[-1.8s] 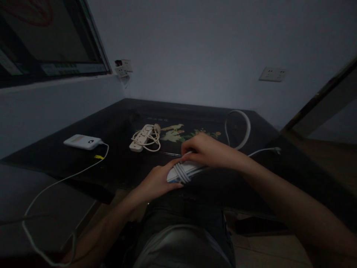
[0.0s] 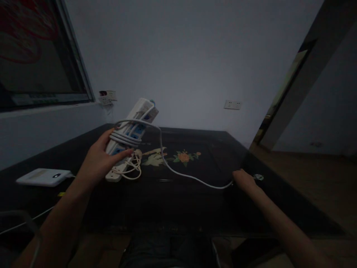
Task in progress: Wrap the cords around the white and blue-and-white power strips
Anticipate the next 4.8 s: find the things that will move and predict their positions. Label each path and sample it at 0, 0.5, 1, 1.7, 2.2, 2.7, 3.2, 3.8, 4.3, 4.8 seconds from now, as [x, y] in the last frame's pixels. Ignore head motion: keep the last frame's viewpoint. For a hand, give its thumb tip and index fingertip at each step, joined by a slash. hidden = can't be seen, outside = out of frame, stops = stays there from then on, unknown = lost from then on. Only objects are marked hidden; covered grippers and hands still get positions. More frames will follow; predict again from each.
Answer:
blue-and-white power strip with cord: [132, 130] [131, 137] [159, 155] [160, 154] [168, 166] [195, 225] [180, 196] [169, 199] [162, 179] [157, 178]
left hand: [133, 148]/[124, 132] [122, 159]/[126, 147] [143, 185]/[154, 156] [159, 173]/[152, 155] [160, 191]/[163, 173] [151, 266]/[179, 206] [164, 220]/[168, 186] [169, 211]/[169, 196] [164, 199]/[158, 177] [159, 197]/[154, 180]
right hand: [235, 176]/[231, 177] [203, 155]/[201, 155] [188, 155]/[184, 153] [176, 181]/[174, 190] [182, 183]/[190, 195] unknown

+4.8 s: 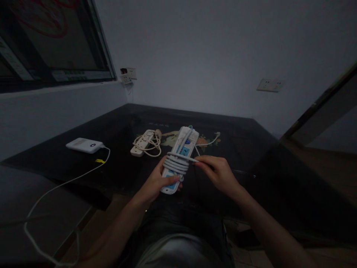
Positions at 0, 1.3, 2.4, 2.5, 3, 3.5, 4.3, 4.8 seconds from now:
blue-and-white power strip with cord: [180, 159] [178, 162] [165, 153] [167, 153] [166, 150] [197, 192] [185, 175] [177, 158]
left hand: [181, 177]/[175, 160] [169, 180]/[181, 171] [147, 183]/[178, 176] [149, 182]/[179, 177] [159, 181]/[170, 157] [169, 233]/[191, 183] [183, 191]/[185, 165] [179, 175]/[171, 153]
right hand: [196, 163]/[191, 164] [194, 172]/[192, 176] [193, 153]/[196, 159] [195, 155]/[196, 161] [212, 176]/[212, 182] [198, 174]/[200, 178] [186, 167]/[188, 167] [189, 166]/[184, 167]

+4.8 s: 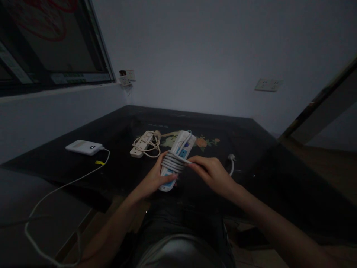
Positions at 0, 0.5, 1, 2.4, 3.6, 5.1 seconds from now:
blue-and-white power strip with cord: [177, 159] [178, 159] [178, 160] [178, 164] [204, 193] [173, 158]
left hand: [178, 175]/[171, 153] [178, 177]/[169, 152] [178, 177]/[171, 154] [178, 176]/[170, 154] [172, 227]/[191, 186] [175, 176]/[166, 151]
right hand: [189, 166]/[183, 167] [192, 159]/[193, 167] [191, 166]/[193, 174] [191, 165]/[188, 170] [199, 157]/[203, 156] [204, 159]/[202, 167]

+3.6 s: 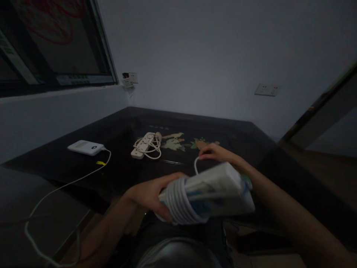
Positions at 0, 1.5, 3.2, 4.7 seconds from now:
blue-and-white power strip with cord: [204, 195] [174, 160] [196, 205] [190, 180]
left hand: [172, 227]/[191, 187] [176, 177]/[167, 153] [169, 234]/[195, 196] [191, 199]/[185, 168]
right hand: [199, 159]/[203, 158] [204, 162]/[202, 169] unknown

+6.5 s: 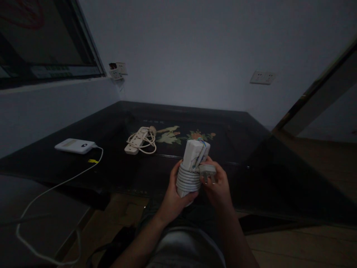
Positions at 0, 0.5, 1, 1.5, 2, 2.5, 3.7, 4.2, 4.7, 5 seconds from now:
blue-and-white power strip with cord: [192, 170] [193, 173] [194, 172] [192, 173] [195, 175] [198, 174] [208, 172] [227, 157] [228, 153] [230, 153]
left hand: [198, 191]/[182, 162] [200, 192]/[184, 161] [198, 191]/[186, 164] [197, 190]/[186, 164] [200, 192]/[186, 165] [203, 194]/[191, 167] [214, 188]/[201, 159] [221, 174]/[217, 152] [233, 159]/[227, 145] [232, 159]/[229, 145]
right hand: [200, 175]/[200, 165] [202, 175]/[204, 165] [203, 176]/[210, 159] [200, 171]/[198, 165] [202, 168]/[203, 163] [208, 165]/[211, 161] [218, 158]/[224, 148] [228, 140]/[229, 136] [228, 137]/[228, 139] [232, 137]/[231, 140]

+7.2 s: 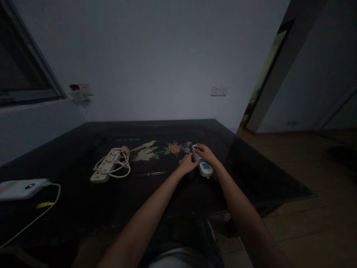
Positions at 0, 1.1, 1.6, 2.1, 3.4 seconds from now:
left hand: [200, 161]/[195, 154] [190, 154]/[187, 149] [191, 153]/[189, 147] [191, 154]/[190, 144] [193, 152]/[194, 143]
right hand: [195, 150]/[193, 147] [193, 160]/[195, 146] [195, 166]/[196, 148] [196, 163]/[198, 147] [201, 163]/[203, 152]

